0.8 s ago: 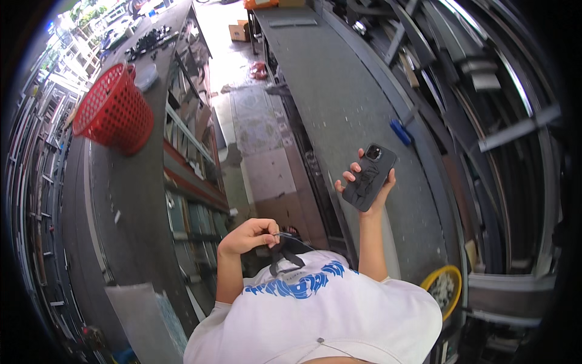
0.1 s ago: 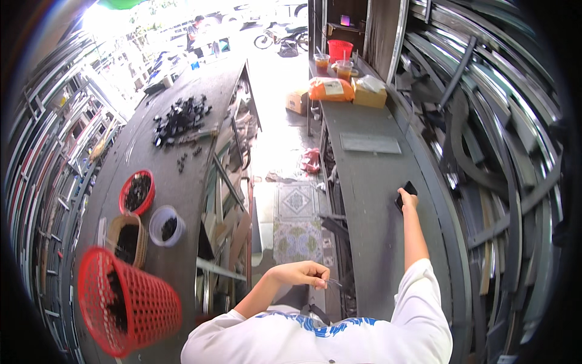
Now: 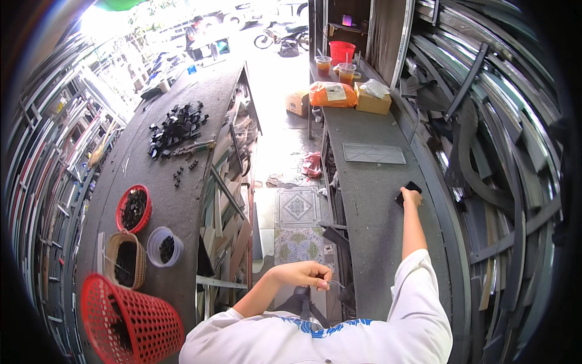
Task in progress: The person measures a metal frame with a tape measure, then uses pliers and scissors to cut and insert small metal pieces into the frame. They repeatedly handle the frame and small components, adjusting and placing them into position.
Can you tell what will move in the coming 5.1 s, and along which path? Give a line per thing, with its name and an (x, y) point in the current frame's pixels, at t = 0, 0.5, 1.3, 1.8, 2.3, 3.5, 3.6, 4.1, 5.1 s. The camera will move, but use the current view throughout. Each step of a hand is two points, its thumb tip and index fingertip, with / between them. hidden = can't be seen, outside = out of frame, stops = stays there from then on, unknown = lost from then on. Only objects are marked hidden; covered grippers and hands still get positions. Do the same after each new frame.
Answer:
long thin dark strip with cords: (336, 284) (362, 236) (381, 321) outside outside hidden hidden hidden hidden
left hand: (328, 286)/(322, 287) (364, 189)/(360, 195) (288, 88)/(295, 78) outside outside (498, 47)/(492, 54) (508, 50)/(501, 58) (522, 195)/(511, 198) outside
right hand: (402, 190)/(416, 199) (385, 284)/(369, 282) outside outside/(401, 357) outside unknown

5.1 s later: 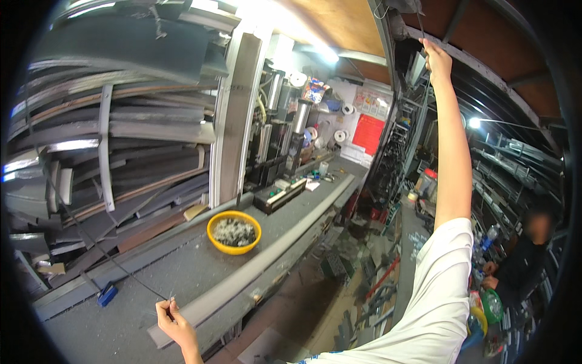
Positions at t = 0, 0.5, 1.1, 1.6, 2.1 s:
long thin dark strip with cords: (62, 202) (158, 174) (298, 196) (273, 312) outside
left hand: (170, 304)/(173, 309) (182, 260)/(185, 263) (191, 306)/(193, 310) (261, 350)/(261, 351) outside
right hand: (423, 40)/(419, 39) (385, 8)/(383, 8) (364, 148)/(361, 147) (364, 183)/(364, 185) (338, 208)/(338, 210)

